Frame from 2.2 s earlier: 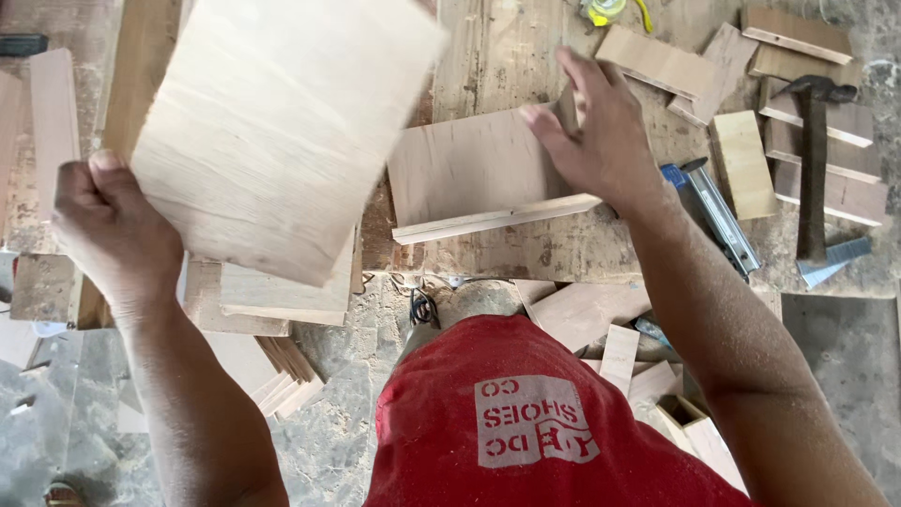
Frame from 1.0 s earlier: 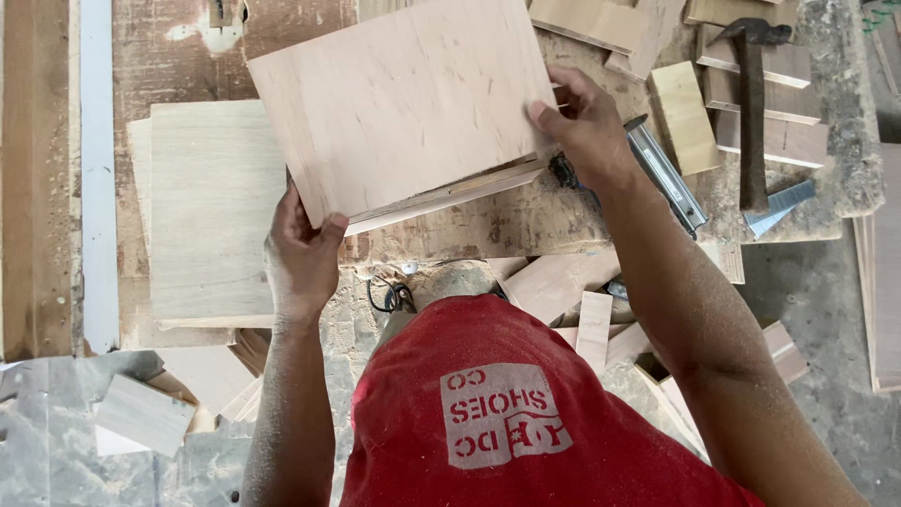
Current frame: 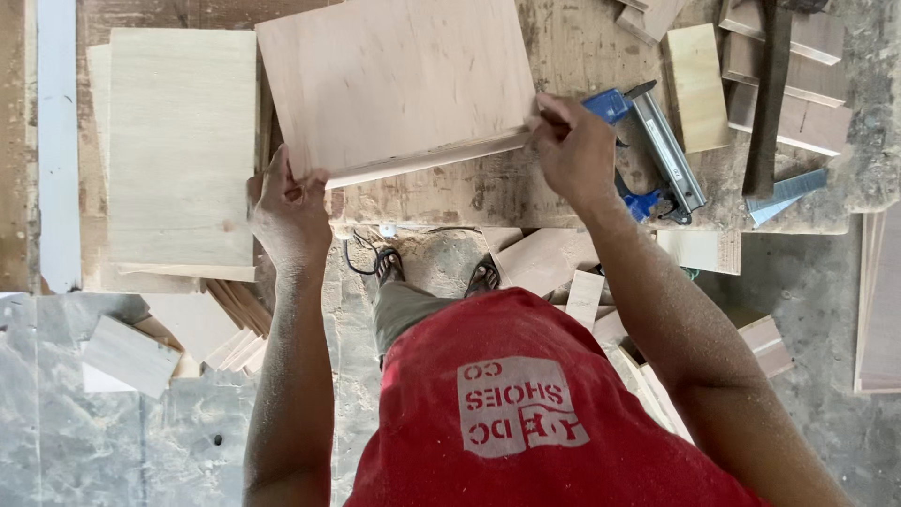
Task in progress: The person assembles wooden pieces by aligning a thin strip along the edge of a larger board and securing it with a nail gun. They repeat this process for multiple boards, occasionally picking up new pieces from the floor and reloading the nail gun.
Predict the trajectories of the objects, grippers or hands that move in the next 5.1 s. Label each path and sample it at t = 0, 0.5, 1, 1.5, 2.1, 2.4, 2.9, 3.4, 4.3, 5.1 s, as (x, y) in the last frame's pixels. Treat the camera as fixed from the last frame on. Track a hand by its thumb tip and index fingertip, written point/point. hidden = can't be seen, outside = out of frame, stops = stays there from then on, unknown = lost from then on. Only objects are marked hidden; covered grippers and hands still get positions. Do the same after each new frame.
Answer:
open plywood box frame: (427, 159) (433, 162) (425, 166) (428, 162) (435, 171) (432, 169) (434, 166) (380, 182) (444, 160) (410, 165)
left hand: (322, 177)/(288, 159) (332, 181)/(300, 166) (325, 181)/(293, 163) (322, 184)/(294, 166) (331, 186)/(307, 171) (329, 181)/(302, 167) (330, 184)/(299, 169) (467, 165)/(448, 136) (419, 146)/(406, 156) (296, 175)/(307, 190)
right hand: (535, 125)/(540, 102) (533, 137)/(535, 118) (532, 142)/(530, 132) (537, 136)/(531, 139) (537, 149)/(529, 139) (532, 147)/(529, 147) (535, 143)/(532, 145) (543, 158)/(539, 141) (534, 127)/(537, 140) (524, 130)/(531, 139)

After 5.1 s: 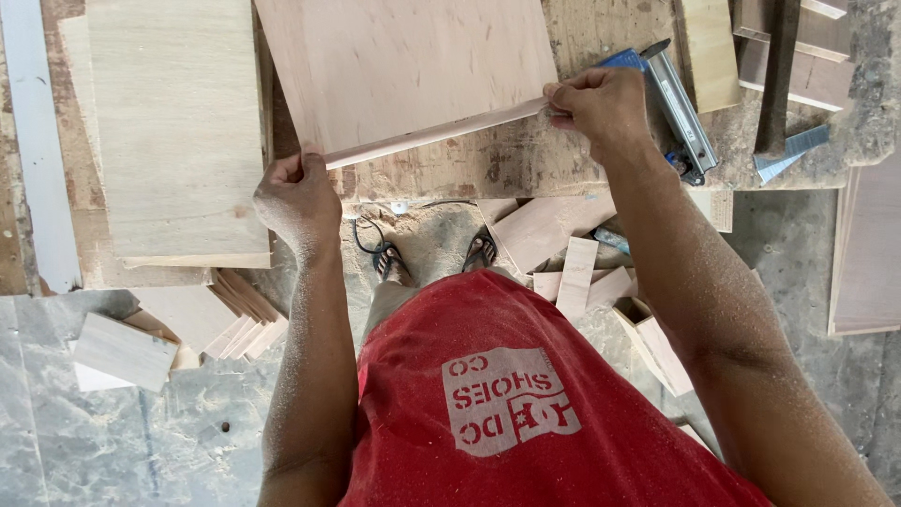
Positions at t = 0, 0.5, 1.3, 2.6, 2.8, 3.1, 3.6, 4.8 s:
pinkish plywood panel: (408, 49) (408, 44) (411, 47) (394, 52) (393, 50) (393, 52) (394, 51) (382, 60)
open plywood box frame: (434, 135) (434, 132) (389, 148) (387, 148) (387, 147) (386, 149) (364, 157) (369, 154)
blue pneumatic nail gun: (662, 110) (662, 110) (662, 110) (625, 103) (624, 102) (612, 108) (562, 123) (449, 134)
left hand: (308, 151)/(320, 167) (307, 151)/(314, 156) (496, 121)/(477, 94) (472, 121)/(474, 95) (474, 121)/(474, 94) (478, 122)/(474, 96) (449, 132)/(450, 113) (321, 155)/(321, 151)
right hand: (544, 94)/(552, 102) (542, 92)/(557, 96) (557, 96)/(570, 104) (607, 131)/(616, 156) (607, 134)/(613, 155) (595, 140)/(603, 159) (552, 157)/(558, 169) (449, 168)/(466, 189)

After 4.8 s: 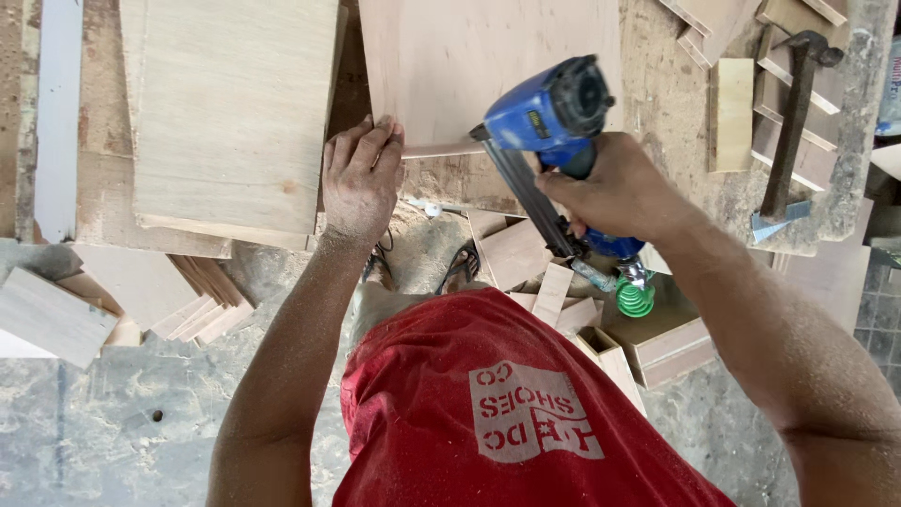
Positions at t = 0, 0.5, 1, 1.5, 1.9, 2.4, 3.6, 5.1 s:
pinkish plywood panel: (490, 63) (487, 55) (486, 49) (480, 48) (486, 56) (499, 60) (531, 21) (548, 44)
open plywood box frame: (450, 151) (430, 148) (411, 150) (384, 156) (391, 155) (465, 151) (461, 75) (551, 136)
blue pneumatic nail gun: (553, 148) (530, 144) (500, 138) (457, 147) (459, 148) (605, 181) (698, 168) (739, 168)
left hand: (402, 143)/(402, 138) (397, 148)/(402, 137) (379, 167)/(382, 140) (362, 180)/(365, 134) (365, 177)/(364, 123) (377, 165)/(379, 129) (560, 106)/(483, 55) (508, 150)/(500, 100)
right hand: (545, 180)/(555, 203) (526, 180)/(529, 191) (501, 177)/(511, 201) (458, 184)/(472, 209) (463, 179)/(474, 201) (575, 201)/(602, 171) (656, 194)/(674, 184) (602, 130)/(603, 114)

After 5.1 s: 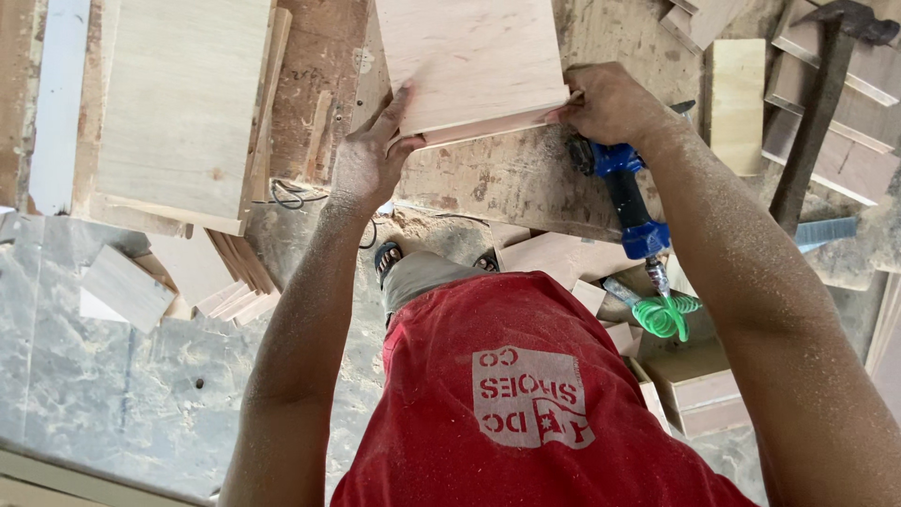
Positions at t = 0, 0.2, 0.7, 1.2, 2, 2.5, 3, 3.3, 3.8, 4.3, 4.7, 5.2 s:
open plywood box frame: (483, 130) (483, 130) (477, 132) (478, 132) (490, 130) (509, 126) (523, 127) (521, 127) (530, 128) (544, 123) (541, 123) (423, 136)
blue pneumatic nail gun: (622, 169) (622, 169) (622, 169) (622, 169) (622, 169) (622, 169) (622, 169) (622, 169) (622, 169) (622, 169) (657, 167) (674, 143)
left hand: (423, 143)/(406, 90) (422, 141)/(402, 88) (417, 143)/(401, 89) (428, 147)/(411, 95) (428, 139)/(413, 84) (487, 136)/(483, 105) (511, 121)/(508, 103) (510, 120)/(508, 104) (515, 123)/(509, 104) (542, 119)/(539, 98) (537, 115)/(538, 97) (516, 117)/(529, 103)
right hand: (553, 124)/(558, 108) (552, 127)/(550, 106) (542, 130)/(539, 108) (547, 133)/(547, 115) (550, 133)/(559, 123) (550, 121)/(559, 123) (551, 122)/(557, 112) (550, 123)/(568, 130) (553, 130)/(554, 119) (563, 150)/(558, 116) (594, 205)/(642, 192) (641, 181)/(645, 178)

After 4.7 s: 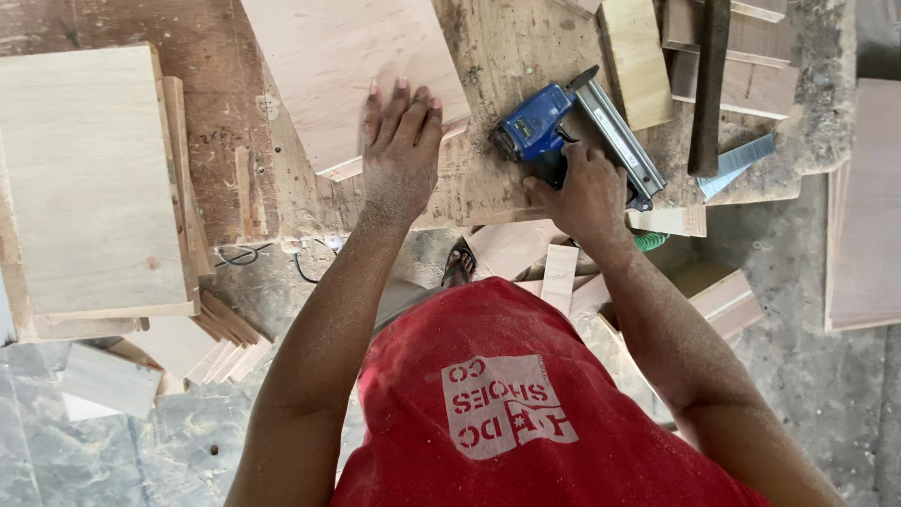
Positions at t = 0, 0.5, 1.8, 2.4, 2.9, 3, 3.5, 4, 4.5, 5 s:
pinkish plywood panel: (355, 61) (343, 67) (344, 65) (331, 72) (315, 78) (312, 77) (308, 79) (309, 67) (317, 62) (316, 54)
open plywood box frame: (450, 131) (341, 172) (344, 172) (369, 160) (328, 177) (330, 177) (327, 178) (352, 169) (359, 166) (359, 166)
blue pneumatic nail gun: (574, 141) (564, 133) (487, 123) (441, 143) (328, 171) (325, 170) (326, 173) (360, 157) (406, 153) (414, 154)
left hand: (444, 124)/(439, 107) (426, 130)/(433, 114) (434, 137)/(431, 117) (334, 175)/(311, 142) stops
right hand: (527, 190)/(568, 166) (549, 174)/(555, 168) (490, 155)/(518, 185) (451, 173)/(479, 210) (361, 202)/(393, 242) (361, 202)/(396, 248) (353, 201)/(381, 223) (378, 187)/(398, 205) (423, 185)/(453, 222) (431, 185)/(456, 210)

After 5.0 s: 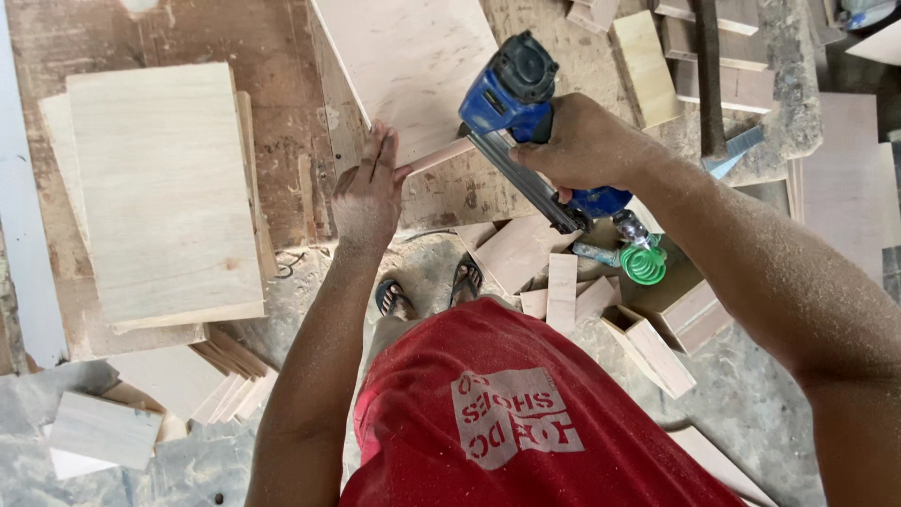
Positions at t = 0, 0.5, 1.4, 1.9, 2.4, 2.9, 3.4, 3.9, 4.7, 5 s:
pinkish plywood panel: (408, 59) (399, 30) (403, 33) (429, 15) (569, 11) (528, 17) (469, 40) (477, 50) (475, 52) hidden
open plywood box frame: (436, 158) (448, 150) (446, 151) (470, 137) (536, 26) (481, 16) (432, 59) (431, 66) (433, 75) (419, 72)
blue pneumatic nail gun: (524, 127) (560, 122) (711, 209) (726, 183) (752, 166) (759, 176) (710, 165) (684, 186) (582, 136) (510, 121)
left hand: (412, 170)/(395, 139) (415, 175)/(394, 141) (430, 96)/(363, 93) (442, 87)/(345, 61) (544, 65)/outside (505, 55)/outside (462, 119)/(405, 42) (433, 142)/(415, 81) stops
right hand: (523, 160)/(545, 180) (541, 149)/(553, 163) (691, 208)/(683, 200) (705, 182)/(696, 177) (725, 168)/(717, 161) (737, 173)/(729, 165) (683, 178)/(677, 162) (657, 203)/(648, 179) (561, 170)/(575, 176) (507, 158)/(566, 206)

